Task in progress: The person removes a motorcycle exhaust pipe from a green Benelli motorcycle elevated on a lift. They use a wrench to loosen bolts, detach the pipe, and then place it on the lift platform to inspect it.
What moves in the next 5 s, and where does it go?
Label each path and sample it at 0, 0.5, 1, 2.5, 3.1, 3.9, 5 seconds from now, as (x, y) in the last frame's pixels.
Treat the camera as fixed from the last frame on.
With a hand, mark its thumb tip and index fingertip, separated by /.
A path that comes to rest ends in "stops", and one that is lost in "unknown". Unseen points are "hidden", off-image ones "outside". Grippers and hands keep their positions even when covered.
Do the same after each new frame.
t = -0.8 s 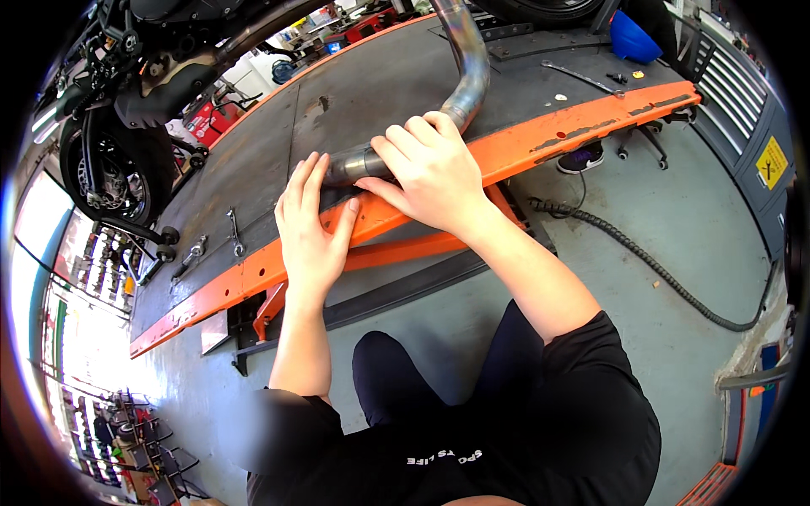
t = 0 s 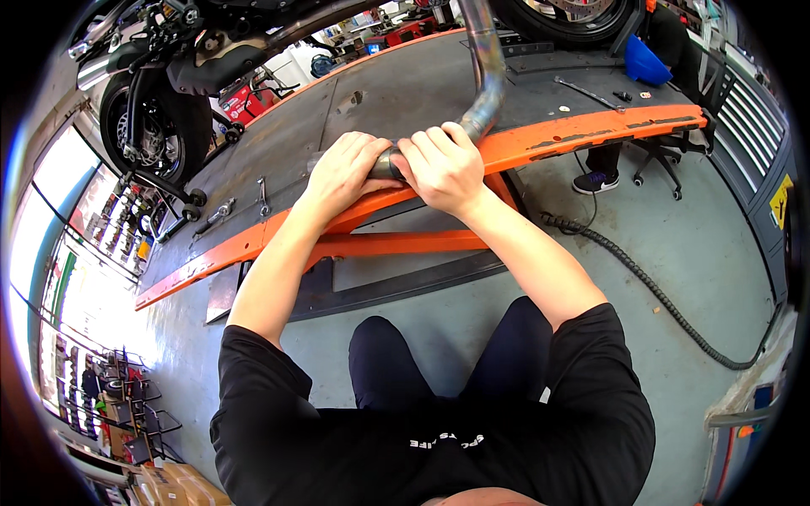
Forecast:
steel twin-tube exhaust pipe: (468, 126) (511, 211) (507, 264) (499, 248) (597, 231) (553, 181) (391, 92)
left hand: (397, 182)/(389, 142) (377, 270)/(360, 209) (351, 326)/(329, 240) (310, 359)/(290, 328) (434, 325)/(435, 321) (404, 301)/(405, 294) (298, 198)/(274, 178)
right hand: (397, 153)/(407, 143) (381, 293)/(444, 204) (328, 329)/(418, 280) (595, 297)/(578, 221) (742, 247)/(705, 218) (722, 256)/(650, 215) (393, 51)/(424, 66)

